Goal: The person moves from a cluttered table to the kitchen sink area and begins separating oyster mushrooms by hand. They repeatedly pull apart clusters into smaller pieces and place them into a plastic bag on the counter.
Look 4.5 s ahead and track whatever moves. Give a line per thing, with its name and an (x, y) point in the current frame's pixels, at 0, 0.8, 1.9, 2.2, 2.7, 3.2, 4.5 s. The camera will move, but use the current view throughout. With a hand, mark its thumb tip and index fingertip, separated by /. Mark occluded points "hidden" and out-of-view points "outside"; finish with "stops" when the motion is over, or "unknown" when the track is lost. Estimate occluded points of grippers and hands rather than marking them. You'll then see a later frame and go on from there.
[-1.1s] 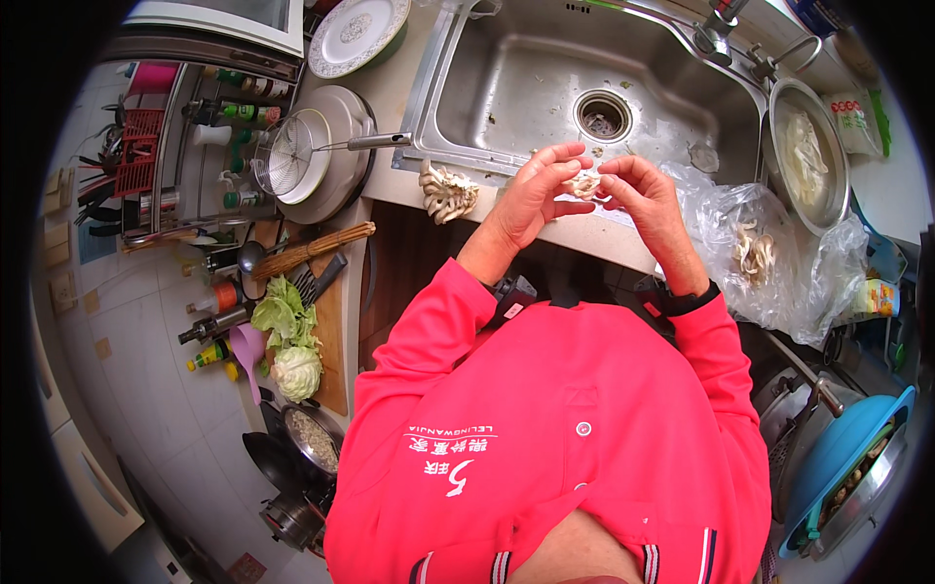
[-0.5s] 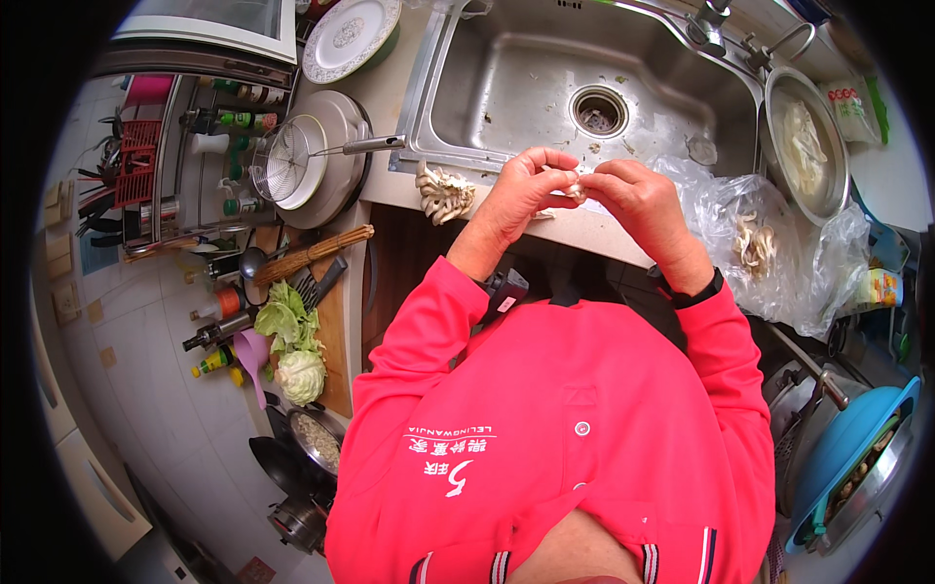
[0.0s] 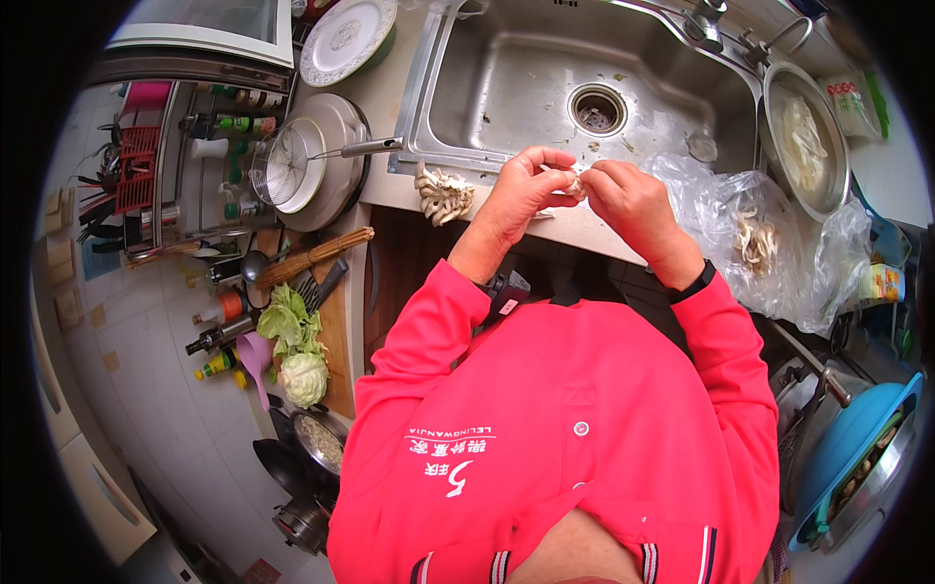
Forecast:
small oyster mushroom cluster: (577, 182) (573, 175) (573, 169) (561, 170) (547, 163) (572, 170) (608, 173)
left hand: (569, 173)/(572, 163) (559, 165)/(563, 155) (553, 158)/(556, 145) (560, 161)/(560, 149) (516, 138)/(546, 155) (553, 145)/(576, 160) (597, 157)/(611, 174)
right hand: (595, 184)/(591, 179) (633, 131)/(631, 111) (581, 187)/(588, 176) (585, 170)/(589, 165) (626, 135)/(630, 120) (595, 177)/(592, 160) (615, 187)/(610, 151)

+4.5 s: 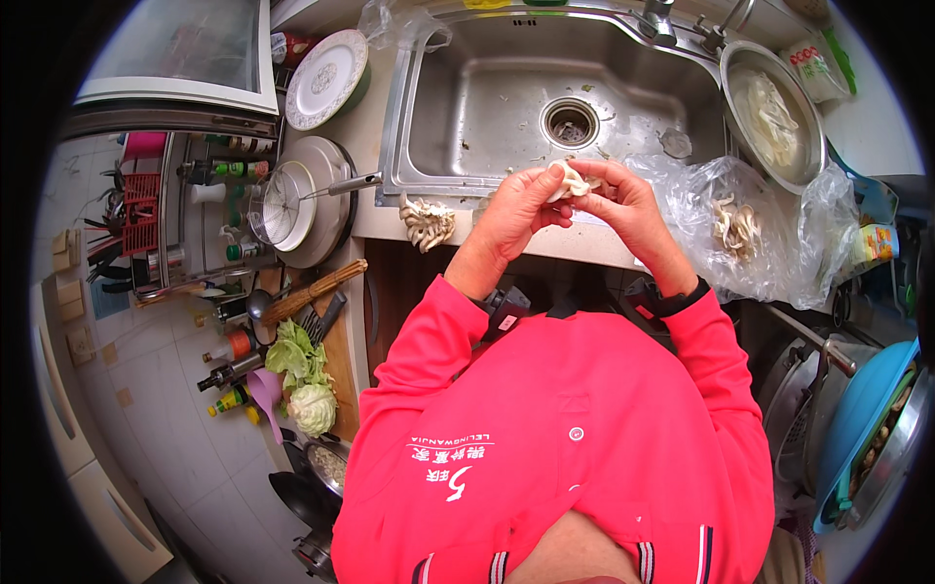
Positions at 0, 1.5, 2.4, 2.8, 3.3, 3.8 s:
small oyster mushroom cluster: (571, 181) (696, 223) hidden hidden hidden hidden
left hand: (558, 167)/(576, 182) (683, 211)/(686, 210) (612, 171)/(618, 170) (451, 219)/(457, 215) (484, 234)/(473, 220) (489, 222)/(487, 223)
right hand: (579, 194)/(571, 160) (696, 222)/(705, 202) (791, 238)/(788, 223) (757, 260)/(761, 258) (570, 251)/(566, 227) (522, 222)/(523, 214)

